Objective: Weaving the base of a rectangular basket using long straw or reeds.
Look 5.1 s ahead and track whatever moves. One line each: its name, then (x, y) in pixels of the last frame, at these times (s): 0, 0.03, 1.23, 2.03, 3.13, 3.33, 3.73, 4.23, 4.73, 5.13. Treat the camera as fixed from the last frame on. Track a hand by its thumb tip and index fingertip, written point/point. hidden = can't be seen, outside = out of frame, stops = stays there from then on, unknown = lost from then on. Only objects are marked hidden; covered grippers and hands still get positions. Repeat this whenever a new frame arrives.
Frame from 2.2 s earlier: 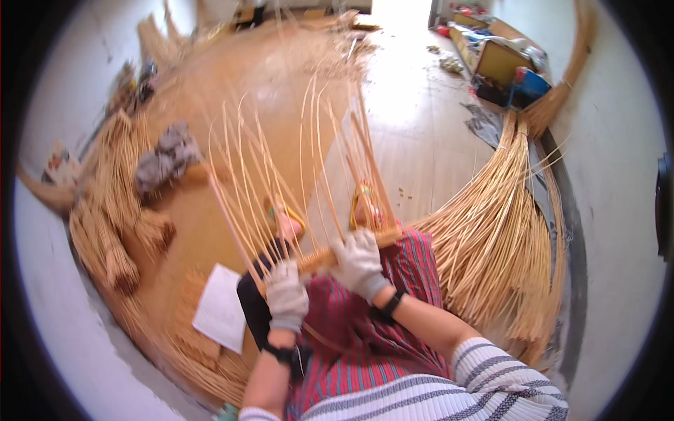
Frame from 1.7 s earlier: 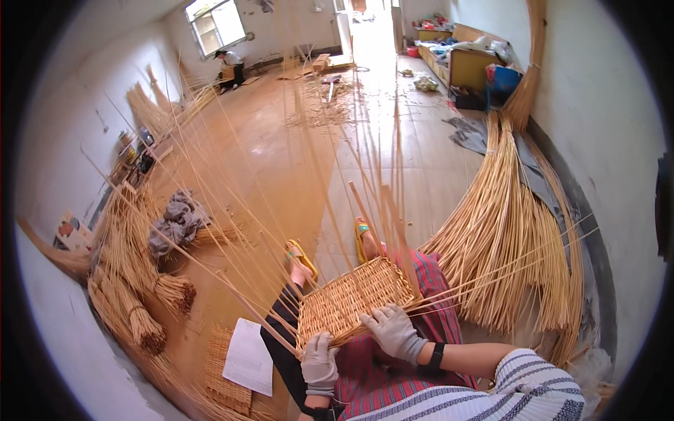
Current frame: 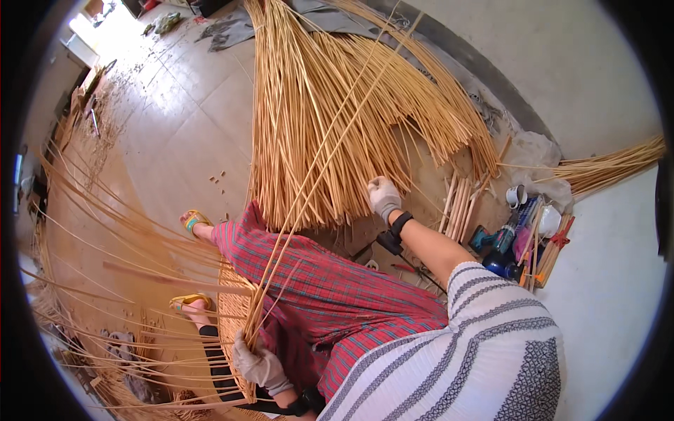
rectangular woven basket with upright stakes: (236, 321) (237, 321) (239, 319) (235, 323) (234, 328) (234, 329) (235, 319) (231, 326) (231, 347) (226, 352)
single long weaving reed: hidden hidden hidden hidden hidden hidden (390, 149) (352, 144) (231, 368) (298, 282)
left hand: (254, 347)/(237, 332) (253, 346)/(237, 333) (254, 336)/(238, 331) (247, 339)/(230, 333) (242, 333)/(225, 331) (243, 337)/(225, 334) (245, 329)/(227, 323) (252, 329)/(226, 324) (277, 343)/(272, 346) (280, 361)/(280, 368)
right hand: (367, 186)/(370, 184) (370, 181)/(374, 183) (344, 191)/(342, 189) (428, 209)/(435, 199) (388, 193)/(388, 187) (391, 188)/(394, 189) (394, 172)/(394, 175) (346, 180)/(340, 183) (226, 368)/(217, 364) (262, 328)/(258, 323)

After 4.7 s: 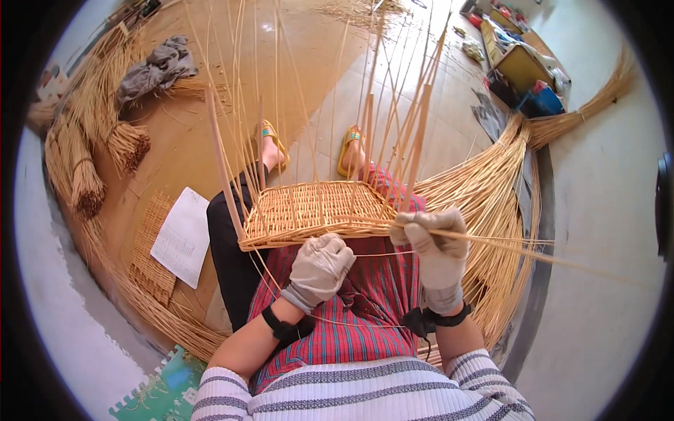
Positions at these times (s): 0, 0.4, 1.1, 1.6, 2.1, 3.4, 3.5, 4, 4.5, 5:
rectangular woven basket with upright stakes: (318, 213) (317, 210) (322, 209) (317, 214) (316, 212) (320, 218) (316, 215) (313, 211) (313, 208) (305, 209)
single long weaving reed: (516, 249) (480, 265) (456, 306) (454, 312) (488, 275) (488, 295) (485, 250) (468, 267) (495, 204) hidden
left hand: (350, 261)/(344, 258) (341, 272)/(334, 274) (327, 269)/(318, 231) (327, 272)/(304, 233) (336, 270)/(313, 228) (333, 266)/(307, 223) (334, 265)/(308, 223) (330, 294)/(338, 282) (350, 226)/(354, 204) (342, 217)/(337, 212)
right hand: (405, 230)/(415, 223) (378, 246)/(385, 241) (364, 254)/(374, 250) (351, 253)/(359, 254) (364, 239)/(374, 240) (357, 236)/(363, 239) (361, 229)/(367, 231) (339, 225)/(341, 228) (396, 205)/(394, 205) (351, 179)/(357, 144)

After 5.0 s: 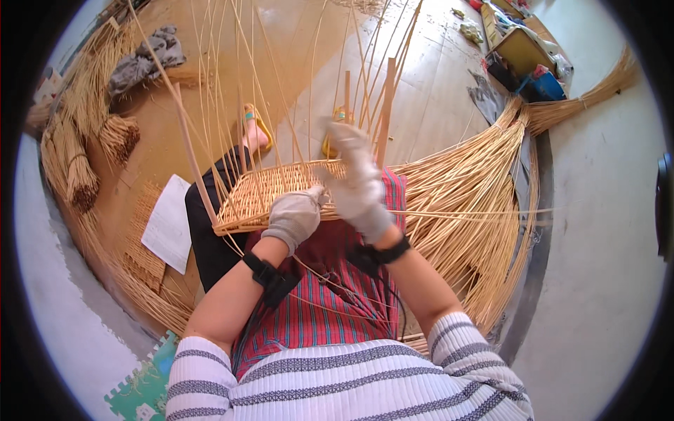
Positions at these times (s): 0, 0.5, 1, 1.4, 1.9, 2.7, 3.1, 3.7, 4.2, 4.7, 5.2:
rectangular woven basket with upright stakes: (284, 192) (289, 189) (287, 187) (296, 192) (299, 197) (299, 196) (310, 189) (314, 187) (295, 196) (334, 211) (314, 194)
left hand: (322, 200)/(318, 195) (317, 207)/(322, 183) (338, 213)/(342, 191) (351, 210)/(350, 187) (331, 224)/(345, 181) (351, 220)/(354, 205) (371, 218)/(373, 197) (369, 222)/(372, 203) (355, 206)/(346, 197) (314, 276)/(311, 260) (262, 223)/(255, 217)
right hand: (327, 161)/(330, 124) (340, 181)/(343, 177) (341, 179)/(341, 176) (398, 174)/(409, 150) (360, 140)/(384, 75) (369, 227)/(379, 207) (385, 215)/(380, 208) (363, 192)/(374, 125) (368, 221)/(399, 171) (385, 241)/(391, 233) (291, 256)/(297, 209)

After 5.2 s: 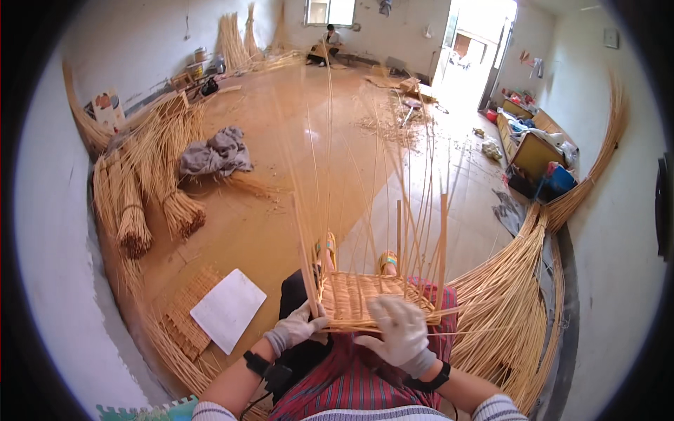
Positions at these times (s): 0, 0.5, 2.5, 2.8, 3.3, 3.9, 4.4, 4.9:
left hand: (327, 320)/(322, 316) (327, 313)/(325, 309) (333, 315)/(333, 309) (338, 310)/(338, 310) (330, 308)/(327, 309) (333, 320)/(329, 317) (337, 315)/(326, 317) (325, 307)/(316, 313)
right hand: (363, 334)/(375, 300) (321, 204)/(320, 204) (384, 340)/(375, 339) (364, 271)/(354, 243) (376, 333)/(365, 310) (378, 368)/(383, 360) (394, 294)/(404, 289) (329, 290)/(316, 247)

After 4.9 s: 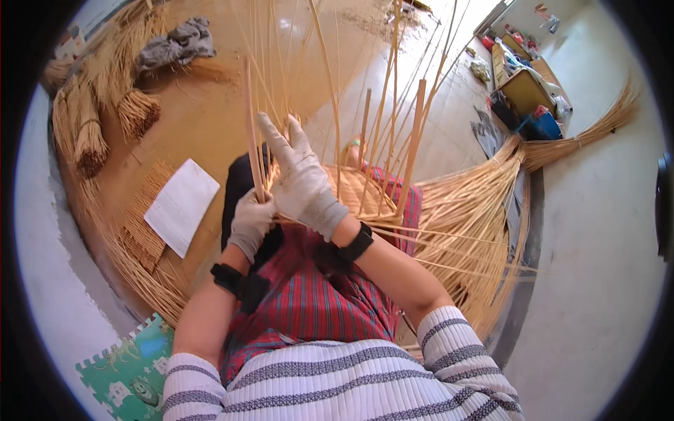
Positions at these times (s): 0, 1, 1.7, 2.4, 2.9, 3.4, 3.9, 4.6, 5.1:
left hand: (282, 191)/(271, 199) (305, 224)/(310, 203) (320, 282)/(328, 256) (328, 268)/(339, 240) (300, 185)/(301, 169) (318, 230)/(313, 199) (310, 217)/(324, 201) (333, 218)/(336, 190) (330, 215)/(341, 199)
right hand: (285, 168)/(272, 112) (303, 162)/(301, 147) (333, 253)/(332, 232) (329, 255)/(330, 240) (368, 224)/(359, 226) (362, 172)/(364, 156) (370, 237)/(373, 210) (383, 198)/(395, 174) (389, 222)/(392, 201)

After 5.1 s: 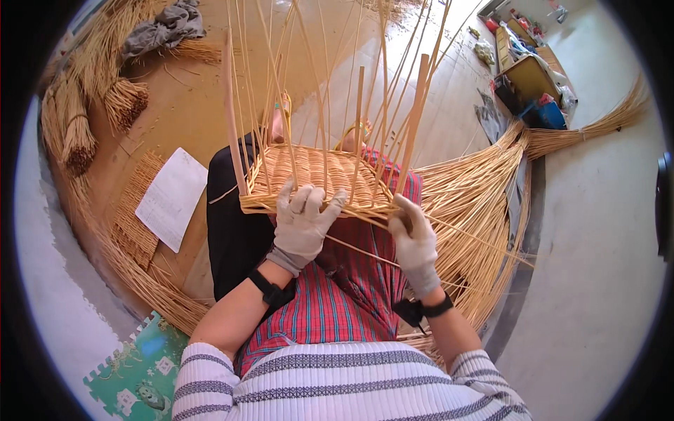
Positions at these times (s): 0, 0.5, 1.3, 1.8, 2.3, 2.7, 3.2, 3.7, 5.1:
rectangular woven basket with upright stakes: (316, 181) (311, 180) (313, 182) (311, 179) (313, 180) (316, 177) (313, 166) (318, 167) (327, 218)
left hand: (328, 214)/(339, 196) (344, 216)/(351, 205) (339, 218)/(352, 192) (356, 216)/(373, 189) (359, 214)/(367, 201) (357, 214)/(365, 182) (344, 198)/(351, 182) (347, 197)/(359, 161) (353, 300)/(350, 279)
right hand: (392, 222)/(397, 199) (343, 151)/(350, 138) (402, 175)/(410, 142) (391, 172)/(393, 173) (372, 185)/(381, 181) (399, 133)/(413, 88) (373, 206)/(383, 165) (375, 213)/(384, 196) (408, 230)/(416, 208)

